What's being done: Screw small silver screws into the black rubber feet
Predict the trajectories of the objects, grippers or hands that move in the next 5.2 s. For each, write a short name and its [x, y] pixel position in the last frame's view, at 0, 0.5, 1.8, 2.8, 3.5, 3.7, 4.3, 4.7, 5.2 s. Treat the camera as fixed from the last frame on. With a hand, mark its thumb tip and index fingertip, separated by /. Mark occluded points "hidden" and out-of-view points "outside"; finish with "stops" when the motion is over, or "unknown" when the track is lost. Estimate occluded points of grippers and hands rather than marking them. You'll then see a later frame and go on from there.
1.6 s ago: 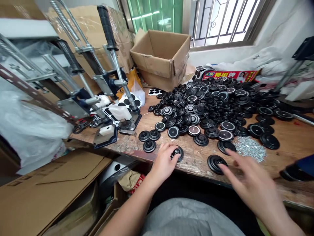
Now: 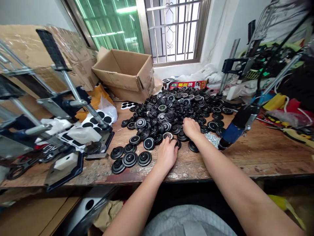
blue and black electric screwdriver: [239, 125] [239, 125] [252, 120] [241, 136] stops
black round rubber foot: hidden hidden hidden [198, 134] [199, 144] [201, 144] [197, 162] [187, 153] [186, 155]
left hand: [176, 147]/[177, 143] [179, 146]/[181, 144] [235, 145]/[229, 134] [216, 155]/[215, 146] [202, 149]/[197, 141] [204, 150]/[199, 140] [203, 170]/[198, 152] [190, 153]/[189, 149] [179, 146]/[188, 150]
right hand: [185, 124]/[184, 122] [188, 138]/[183, 130] [219, 156]/[222, 145] [247, 163]/[246, 155] [209, 151]/[206, 148] [214, 149]/[210, 146] [202, 161]/[195, 156] [207, 145]/[203, 141] [186, 149]/[182, 145]

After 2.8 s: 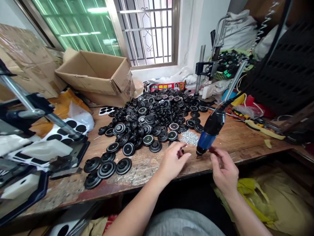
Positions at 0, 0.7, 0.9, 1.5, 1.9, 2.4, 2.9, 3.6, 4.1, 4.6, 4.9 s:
black round rubber foot: [173, 136] [176, 145] [178, 145] [172, 163] [162, 156] [160, 158] [163, 156] [163, 166] [160, 167] stops
small black plastic knob: hidden [184, 149] [187, 147] [182, 146] [179, 145] hidden hidden [176, 155] hidden hidden hidden
left hand: [188, 154]/[187, 145] [179, 149]/[175, 142] [181, 150]/[176, 141] [180, 170]/[175, 153] [165, 155]/[166, 151] [155, 150]/[164, 152] [160, 148]/[170, 154] [169, 171]/[165, 158] [168, 171]/[165, 159] [168, 172]/[165, 160] [168, 172]/[162, 156]
right hand: [214, 157]/[212, 150] [184, 151]/[182, 148] [188, 148]/[186, 145] [177, 162]/[171, 158] [179, 145]/[176, 142] [161, 152]/[157, 148] [169, 140]/[170, 144] [176, 157]/[168, 151] [165, 164]/[159, 159] [164, 164]/[158, 161] [164, 163]/[159, 163]

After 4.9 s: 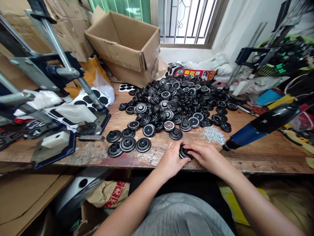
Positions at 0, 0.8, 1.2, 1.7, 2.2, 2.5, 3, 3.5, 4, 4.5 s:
right hand: [189, 151]/[183, 149] [191, 149]/[185, 145] [190, 152]/[183, 149] [190, 153]/[182, 150] [188, 152]/[183, 147] [188, 152]/[183, 148] [190, 151]/[185, 146] [189, 152]/[183, 146] [189, 151]/[182, 148] [194, 153]/[192, 145]

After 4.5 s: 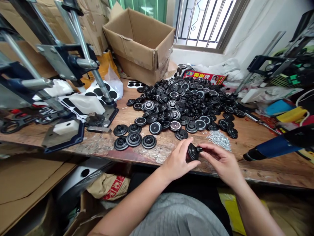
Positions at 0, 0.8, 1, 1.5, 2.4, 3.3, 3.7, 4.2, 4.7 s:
black round rubber foot: [182, 134] [182, 134] [182, 134] [184, 136] [194, 151] stops
black round rubber foot: [192, 153] [175, 149] [170, 147] [171, 145] stops
black rubber foot with pinkish face: [175, 126] [175, 126] [175, 126] [175, 126] [175, 126] [175, 126] [178, 126] [188, 122] [198, 146]
small black plastic knob: [199, 149] hidden hidden hidden [169, 141] stops
small black plastic knob: hidden hidden hidden hidden hidden hidden hidden [207, 133] [218, 146]
left hand: [199, 164]/[194, 139] [176, 154]/[175, 137] [170, 151]/[171, 136] [185, 135]/[182, 132] [195, 156]/[196, 141] [199, 155]/[197, 140] [180, 132]/[178, 125] [191, 127]/[187, 128] [205, 148]/[202, 145]
right hand: [202, 153]/[199, 146] [175, 145]/[170, 141] [171, 147]/[166, 140] [188, 114]/[187, 112] [201, 151]/[196, 146] [195, 125]/[193, 123] [191, 114]/[191, 111] [205, 137]/[202, 129] [213, 151]/[214, 139]

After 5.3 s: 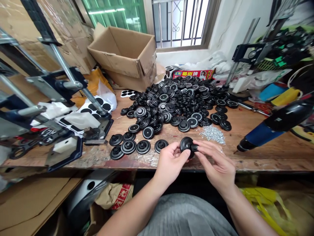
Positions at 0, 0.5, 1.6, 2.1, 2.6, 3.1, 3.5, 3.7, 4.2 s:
black rubber foot with pinkish face: [186, 146] [186, 147] [199, 149] stops
black round rubber foot: hidden hidden [164, 117] [164, 117] [164, 117] [168, 122] [170, 145] [168, 146] [174, 147]
black round rubber foot: [184, 125] [184, 125] [184, 125] [184, 125] [177, 126] [180, 129] stops
left hand: [194, 151]/[191, 149] [193, 153]/[191, 149] [169, 149]/[170, 144] [167, 145]/[168, 139] [171, 135]/[166, 123] [174, 127]/[172, 118] [175, 150]/[169, 134] [175, 152]/[169, 135] [176, 153]/[176, 134]
right hand: [198, 155]/[196, 150] [198, 156]/[194, 151] [196, 155]/[200, 147] [181, 124]/[183, 119] [174, 128]/[175, 121] [185, 121]/[181, 119] [202, 124]/[198, 124] [198, 125]/[196, 121] [186, 153]/[180, 145]

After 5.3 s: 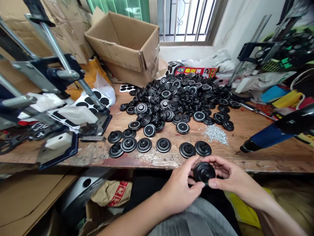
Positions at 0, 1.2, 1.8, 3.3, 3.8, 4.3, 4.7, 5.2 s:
blue and black electric screwdriver: [277, 131] [277, 131] [277, 131] outside hidden outside [289, 132] [246, 121]
black round rubber foot: [204, 173] [205, 154] [202, 155] [202, 155] [202, 155] [202, 155] [201, 156] [202, 158]
left hand: [200, 184]/[199, 157] [200, 156]/[203, 146] [203, 156]/[206, 152] [232, 150]/[234, 152] [207, 164]/[205, 156] [206, 167]/[208, 159] [205, 159]/[204, 149] [205, 157]/[204, 151]
right hand: [210, 182]/[204, 162] [215, 143]/[212, 141] [217, 139]/[210, 133] [309, 140]/[298, 132] outside outside/[288, 142] [296, 141]/[263, 127] [236, 128]/[226, 120]

